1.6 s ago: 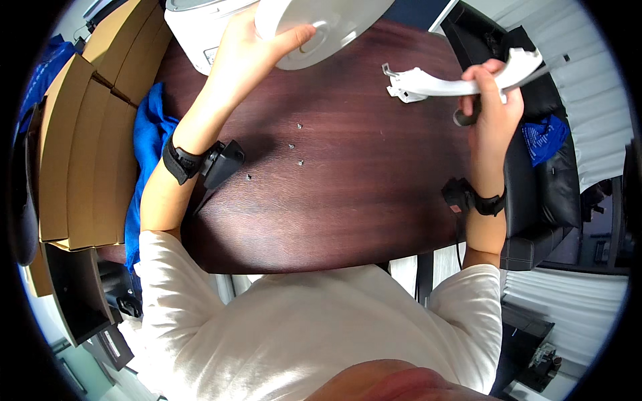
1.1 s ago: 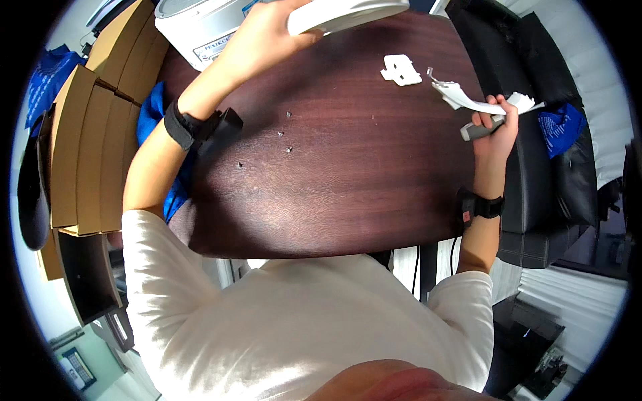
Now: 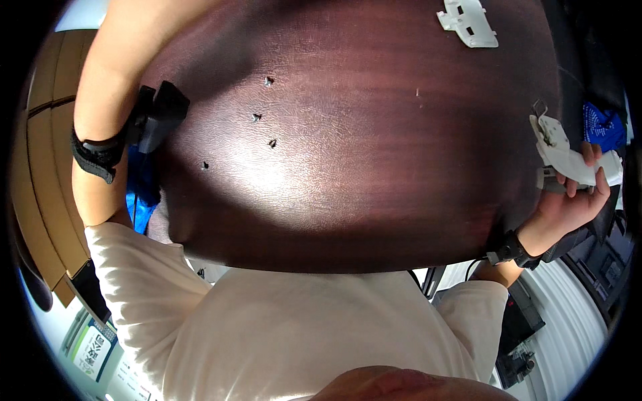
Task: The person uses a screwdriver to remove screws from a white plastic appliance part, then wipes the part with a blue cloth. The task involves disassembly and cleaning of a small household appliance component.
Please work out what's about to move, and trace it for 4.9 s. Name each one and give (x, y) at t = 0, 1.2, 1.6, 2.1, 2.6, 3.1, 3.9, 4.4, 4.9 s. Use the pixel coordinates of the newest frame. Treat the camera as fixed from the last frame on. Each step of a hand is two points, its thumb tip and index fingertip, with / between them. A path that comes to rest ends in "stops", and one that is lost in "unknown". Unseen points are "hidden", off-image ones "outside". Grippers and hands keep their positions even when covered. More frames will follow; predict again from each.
curved white plastic handle: (574, 165) (476, 141) (379, 143) (241, 50) (212, 46) (241, 107) (245, 94) (276, 93) (358, 123)
gray-handled screwdriver: (558, 181) (502, 172) (458, 137) (507, 126) (522, 169) stops
blue cloth: (142, 190) (142, 190) (142, 190) (142, 190) (142, 190) (142, 147) hidden (621, 228) (472, 158)
left hand: outside (405, 173)/(419, 120) (370, 181)/(373, 167) (247, 69)/(268, 55) (215, 55)/(238, 45) (227, 100)/(240, 82) (220, 41)/(242, 23) (258, 59)/(302, 92) (379, 116)/(396, 80)
right hand: (602, 172)/(595, 144) (520, 139)/(497, 96) (454, 97)/(439, 86) (509, 140)/(511, 117) (377, 112)/(361, 55) (107, 142)/(121, 71) unknown

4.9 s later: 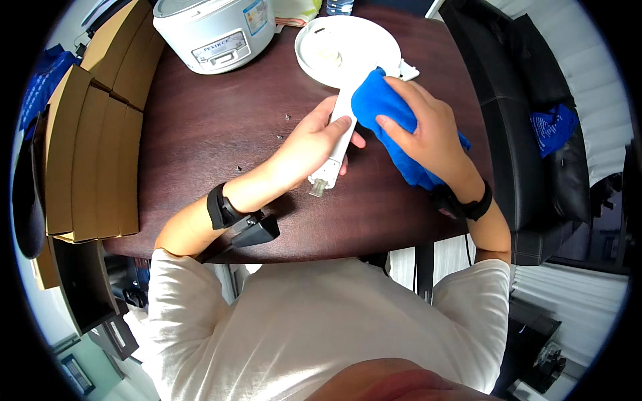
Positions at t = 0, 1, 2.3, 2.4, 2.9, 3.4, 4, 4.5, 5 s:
curved white plastic handle: (341, 125) (327, 117) (319, 133) (326, 117) (329, 100) (317, 137) (346, 89) (319, 134) (309, 49)
blue cloth: (396, 125) (367, 95) (360, 111) (366, 111) (370, 110) (361, 120) (385, 112) (363, 125) (396, 112)
left hand: (350, 115)/(357, 105) (325, 44)/(347, 86) (316, 44)/(355, 67) (318, 42)/(357, 62) (302, 38)/(350, 70) (313, 49)/(357, 71) (333, 57)/(357, 90) (312, 38)/(356, 65) (300, 19)/(328, 37)
right hand: (387, 116)/(390, 76) (346, 99)/(346, 76) (334, 125)/(335, 102) (344, 103)/(349, 82) (342, 93)/(339, 63) (338, 132)/(323, 98) (369, 69)/(371, 41) (338, 117)/(322, 89) (392, 69)/(377, 49)

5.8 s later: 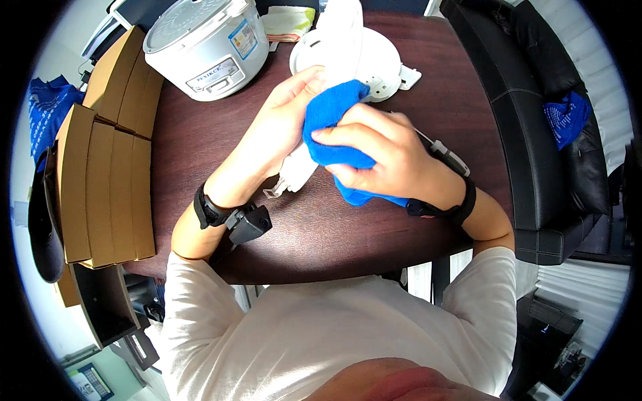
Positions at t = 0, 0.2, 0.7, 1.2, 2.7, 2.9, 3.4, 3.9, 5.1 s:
curved white plastic handle: (336, 78) (330, 139) (361, 124) (345, 142) (363, 119) (344, 123) (363, 120) (357, 127) (323, 108)
blue cloth: (343, 135) (371, 126) (410, 120) (387, 132) (404, 129) (387, 141) (406, 131) (391, 135) (401, 134)
left hand: (327, 80)/(349, 75) (339, 93)/(360, 88) (357, 99)/(372, 119) (356, 106)/(369, 111) (355, 170)/(373, 158) (349, 159)/(355, 158) (347, 177)/(366, 163) (352, 116)/(370, 128) (314, 70)/(352, 87)
right hand: (331, 163)/(321, 138) (351, 131)/(345, 100) (422, 48)/(416, 26) (367, 99)/(362, 69) (388, 75)/(389, 54) (366, 115)/(369, 85) (398, 85)/(402, 49) (376, 92)/(380, 56) (389, 63)/(393, 37)

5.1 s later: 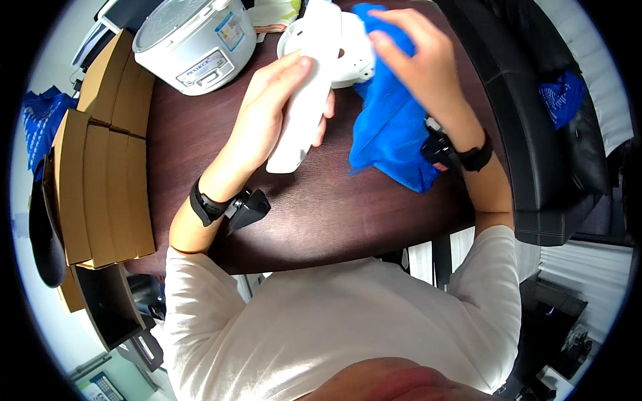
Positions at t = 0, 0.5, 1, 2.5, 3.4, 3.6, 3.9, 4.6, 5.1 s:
curved white plastic handle: (309, 88) (292, 88) (280, 91) (381, 81) (374, 57) (357, 62) (357, 60) (368, 56) (376, 51)
blue cloth: (389, 110) (483, 92) hidden (420, 78) (409, 76) (394, 81) (399, 82) (402, 90) (405, 97)
left hand: (297, 51)/(337, 67) (286, 39)/(331, 43) (256, 30)/(312, 28) (370, 85)/(390, 98) (356, 33)/(383, 57) (323, 13)/(365, 86) (321, 12)/(362, 90) (344, 19)/(372, 77) (358, 31)/(376, 82)
right hand: (372, 42)/(375, 17) (551, 27)/(550, 8) unknown

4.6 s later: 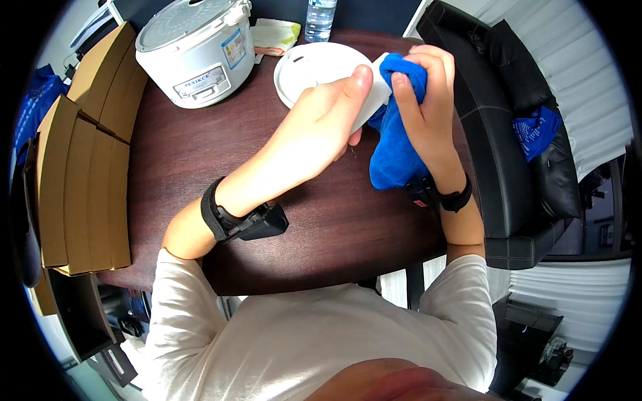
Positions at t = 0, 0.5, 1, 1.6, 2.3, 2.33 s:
curved white plastic handle: (372, 98) (380, 94) (366, 112) (375, 97) (352, 116) (351, 118)
blue cloth: (395, 130) (395, 136) (389, 148) (398, 139) (389, 151) (389, 150)
left hand: (360, 62)/(369, 116) (372, 76)/(373, 121) (361, 74)/(375, 110) (384, 102)/(372, 112) (345, 62)/(378, 97) (345, 60)/(382, 96)
right hand: (395, 73)/(406, 57) (394, 69)/(403, 56) (374, 95)/(380, 76) (393, 73)/(396, 60) (370, 91)/(376, 72) (371, 90)/(377, 71)

